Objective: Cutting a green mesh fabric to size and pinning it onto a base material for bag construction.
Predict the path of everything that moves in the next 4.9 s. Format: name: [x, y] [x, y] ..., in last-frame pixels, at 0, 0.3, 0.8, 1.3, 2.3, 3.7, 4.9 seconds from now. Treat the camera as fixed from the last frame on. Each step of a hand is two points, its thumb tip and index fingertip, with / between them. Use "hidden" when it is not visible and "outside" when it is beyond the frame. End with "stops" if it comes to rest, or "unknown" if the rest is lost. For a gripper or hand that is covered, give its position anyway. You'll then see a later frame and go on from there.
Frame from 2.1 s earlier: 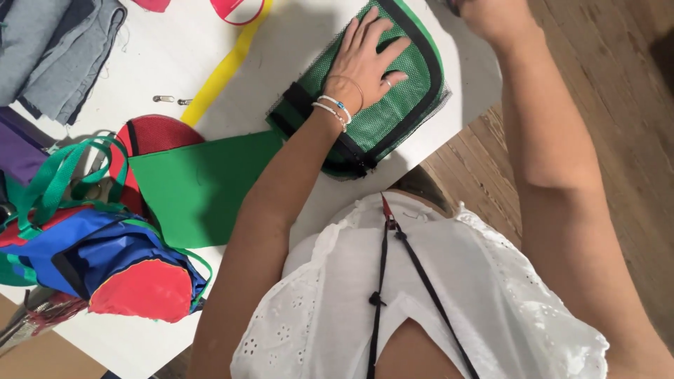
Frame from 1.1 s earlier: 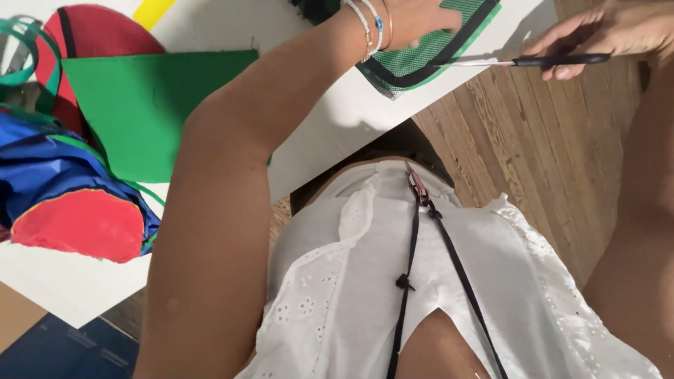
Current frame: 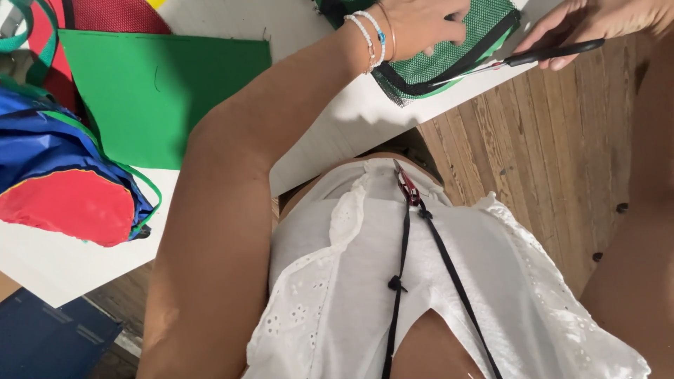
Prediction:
black-handled scissors: [516, 60] [513, 55] [511, 59] [507, 64] [495, 95] [464, 119] [444, 115]
left hand: [424, 37]/[448, 43] [417, 35]/[447, 42] [416, 35]/[445, 43] [418, 33]/[452, 37] [410, 31]/[463, 38] [435, 39]/[473, 42] [438, 44]/[473, 42]
right hand: [554, 70]/[517, 57] [552, 64]/[513, 53] [548, 69]/[510, 57] [542, 73]/[506, 59] [528, 114]/[499, 94] [484, 148]/[468, 118] [456, 149]/[448, 119]

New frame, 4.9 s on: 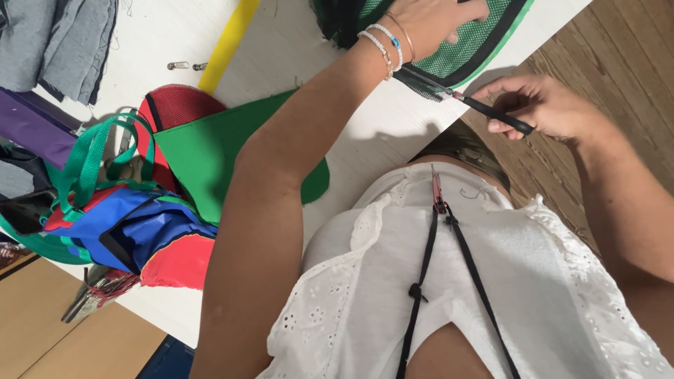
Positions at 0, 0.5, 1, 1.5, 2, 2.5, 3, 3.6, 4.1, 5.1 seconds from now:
green mesh zippered bag panel: [427, 26] [429, 19] [391, 17] [417, 56] [421, 46] [423, 51] [413, 45] [412, 47] stops
black-handled scissors: [467, 100] [458, 92] [589, 103] [561, 112] [565, 119] [567, 43] [537, 10] [533, 13] [563, 2] [538, 111]
left hand: [441, 32]/[477, 17] [445, 25]/[471, 16] outside outside/[389, 13] [451, 60]/[464, 20] [452, 61]/[472, 28] [481, 57]/[477, 54] [481, 57]/[475, 52] [476, 56]/[472, 55] [468, 48]/[474, 19]
right hand: [491, 130]/[473, 102] [481, 120]/[463, 92] [603, 147]/[586, 102] [576, 150]/[565, 110] [569, 158]/[571, 118] [537, 64]/[576, 26] [519, 27]/outside [507, 30]/outside [532, 33]/outside [548, 138]/[536, 113]

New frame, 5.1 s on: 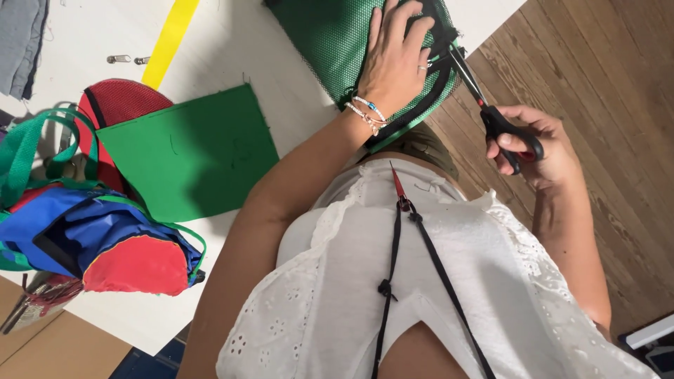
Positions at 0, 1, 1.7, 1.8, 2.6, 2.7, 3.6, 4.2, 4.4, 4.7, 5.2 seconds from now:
green mesh zippered bag panel: [371, 53] [370, 60] [369, 58] [370, 58] [369, 57] [370, 57] [366, 54] [367, 51] [368, 49] [365, 52] [354, 49]
black-handled scissors: [490, 114] [462, 91] [459, 83] [459, 82] [461, 81] [461, 85] [451, 58] [447, 48] [463, 45] [467, 15] [497, 65]
left hand: [424, 51]/[428, 22] [426, 51]/[417, 5] [426, 43]/[413, 1] [426, 44]/[412, 0] [420, 42]/outside [419, 43]/outside [394, 55]/[412, 17] [392, 55]/[412, 23] [394, 53]/[414, 25] [411, 42]/[411, 21] [363, 34]/[385, 11]
right hand: [499, 140]/[488, 115] [458, 124]/[462, 88] [457, 116]/[459, 79] [456, 115]/[459, 80] [457, 115]/[462, 80] [458, 117]/[462, 82] [447, 95]/[453, 58] [440, 86]/[448, 48] [450, 77]/[466, 35] [456, 26]/outside [492, 103]/[499, 62]

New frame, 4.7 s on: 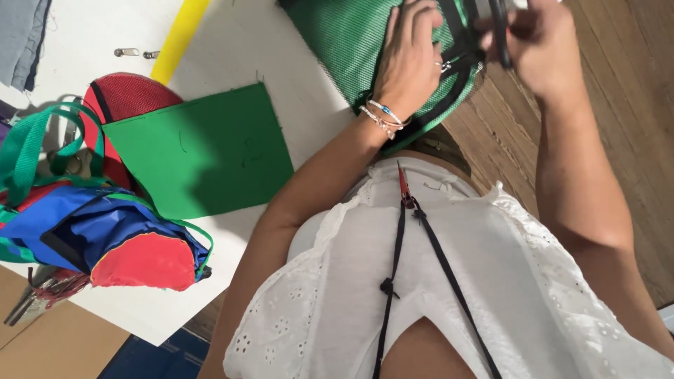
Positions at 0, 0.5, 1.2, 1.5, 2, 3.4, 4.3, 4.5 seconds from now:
black-handled scissors: [499, 23] [527, 75] [522, 149] [511, 154] [499, 129] [488, 97] [486, 76] [486, 75]
left hand: [436, 47]/[438, 26] [388, 36]/[412, 14] unknown
right hand: [487, 34]/[498, 4] [518, 114]/[530, 73] [532, 186]/[527, 147] [519, 188]/[515, 154] [498, 163]/[501, 128] [480, 131]/[487, 98] [475, 112]/[483, 74] [478, 113]/[484, 73]

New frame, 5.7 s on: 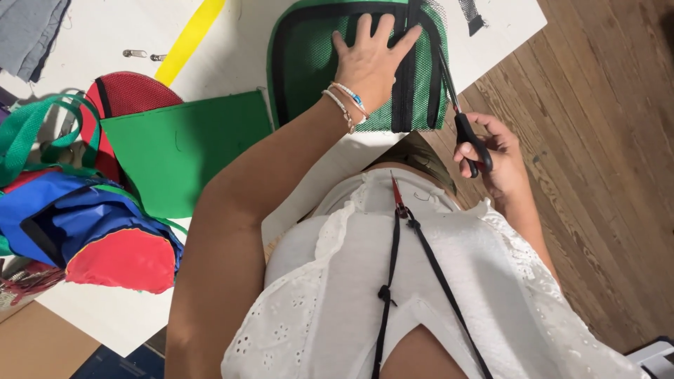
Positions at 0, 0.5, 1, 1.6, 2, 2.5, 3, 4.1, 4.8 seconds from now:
black-handled scissors: [460, 118] [453, 101] [462, 90] [471, 75] [474, 59] [474, 45] [474, 38] [460, 32] [456, 43]
left hand: [374, 75]/[416, 27] [374, 76]/[414, 26] [378, 74]/[414, 27] [372, 76]/[411, 28] [372, 77]/[411, 27] [375, 74]/[412, 28] [377, 72]/[413, 28] [376, 72]/[414, 30] [384, 84]/[421, 45]
right hand: [460, 147]/[461, 118] [446, 134]/[452, 100] [462, 124]/[463, 88] [479, 108]/[470, 75] [491, 92]/[475, 59] [494, 77]/[475, 48] [499, 68]/[475, 39] [483, 63]/[461, 33] [474, 77]/[455, 44]

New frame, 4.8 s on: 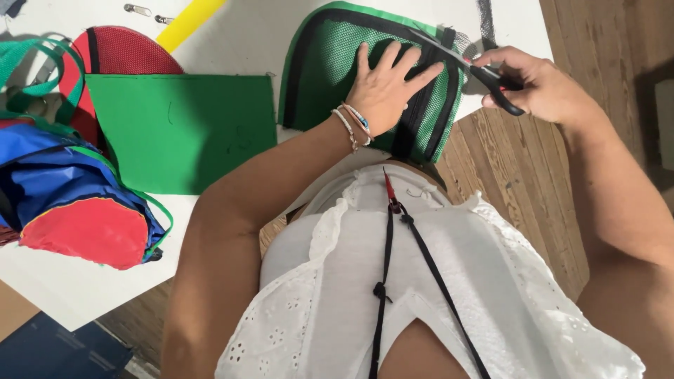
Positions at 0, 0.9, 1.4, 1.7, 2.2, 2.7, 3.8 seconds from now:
green mesh zippered bag panel: [373, 81] [374, 82] [373, 82] [367, 83] [361, 79] [357, 53] [370, 68]
black-handled scissors: [474, 69] [468, 67] [518, 39] [489, 41] [487, 46] [463, 59] hidden
left hand: [395, 94]/[440, 64] [397, 95]/[439, 66] [395, 102]/[435, 65] [380, 97]/[429, 64] [378, 94]/[420, 49] [385, 60]/[393, 6] [392, 115]/[409, 91]
right hand: [484, 106]/[472, 70] [500, 100]/[470, 63] [500, 74]/[514, 26] [475, 75]/[491, 35] [486, 42]/[491, 44] [468, 90]/[477, 69] unknown

